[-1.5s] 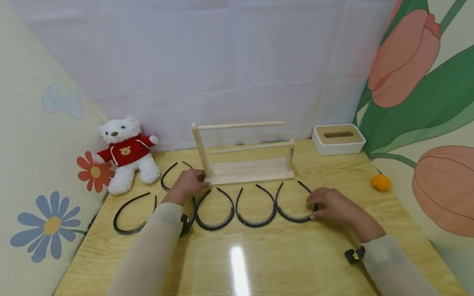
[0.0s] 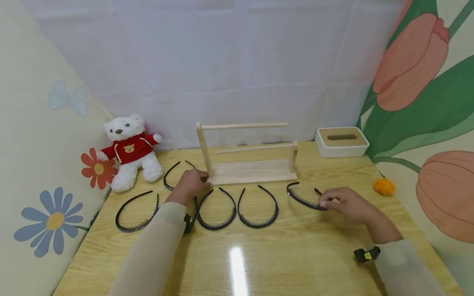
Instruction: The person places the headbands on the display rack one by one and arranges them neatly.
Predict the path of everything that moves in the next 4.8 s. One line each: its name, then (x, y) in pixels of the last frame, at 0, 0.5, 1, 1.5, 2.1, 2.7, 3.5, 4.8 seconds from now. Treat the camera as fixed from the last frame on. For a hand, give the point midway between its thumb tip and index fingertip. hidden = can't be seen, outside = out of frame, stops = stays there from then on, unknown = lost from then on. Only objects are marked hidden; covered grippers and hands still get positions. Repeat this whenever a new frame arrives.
black toothed headband: (305, 203) (328, 151) (327, 120) (302, 119) (282, 129) stops
right hand: (303, 203) (323, 164) (317, 132) (291, 128) (270, 135) (266, 135) stops

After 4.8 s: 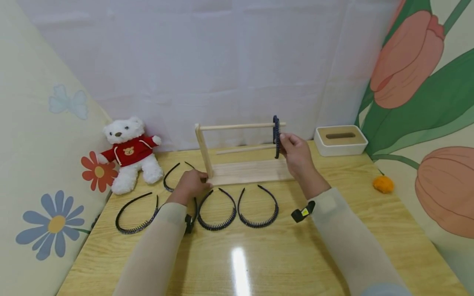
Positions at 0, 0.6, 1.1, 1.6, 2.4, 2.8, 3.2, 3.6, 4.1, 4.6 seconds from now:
left hand: (198, 180) (198, 180) (198, 180) (198, 180) (198, 180) (198, 180) (198, 180) (197, 180) (193, 177) (202, 189)
right hand: (263, 136) (264, 136) (264, 136) (268, 136) (280, 167) (274, 172) stops

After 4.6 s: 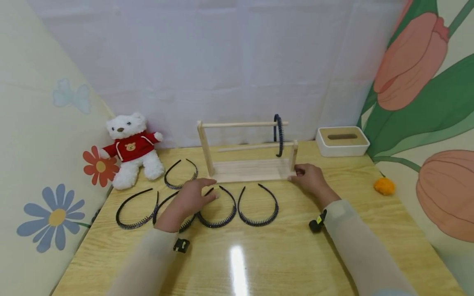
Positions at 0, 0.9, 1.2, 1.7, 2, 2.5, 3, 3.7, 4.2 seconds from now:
black toothed headband: (258, 224) (258, 224) (261, 223) (265, 223) (272, 213) (259, 182) (232, 170) (178, 107) (181, 93)
left hand: (203, 186) (240, 213) (241, 219) (240, 220) (247, 213) (242, 187) (216, 175) (164, 121) (169, 105)

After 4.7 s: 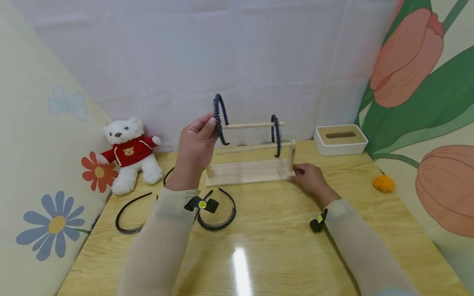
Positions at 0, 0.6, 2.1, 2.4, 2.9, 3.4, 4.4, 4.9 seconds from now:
black toothed headband: (217, 108) (251, 124) (266, 129) stops
left hand: (200, 118) (235, 130) (252, 141) (251, 140) (253, 141) (253, 141) (253, 137) (254, 136)

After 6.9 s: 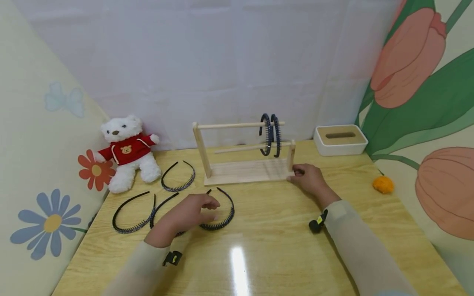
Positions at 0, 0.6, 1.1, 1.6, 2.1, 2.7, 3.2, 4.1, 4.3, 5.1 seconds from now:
black toothed headband: (217, 227) (218, 227) (221, 223) (237, 194) (231, 178) (229, 108) (237, 98) (248, 119) (248, 123) (252, 128)
left hand: (204, 209) (200, 224) (201, 224) (217, 198) (215, 178) (213, 122) (220, 109) (230, 126) (231, 128) (235, 131)

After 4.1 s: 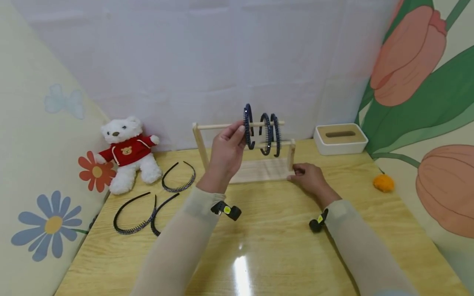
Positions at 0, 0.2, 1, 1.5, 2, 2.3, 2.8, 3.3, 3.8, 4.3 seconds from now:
black toothed headband: (247, 119) (248, 122) (251, 127) stops
left hand: (230, 126) (231, 128) (235, 131) (236, 132) (238, 132) (238, 132) (238, 133) (238, 134) (238, 134) (225, 146)

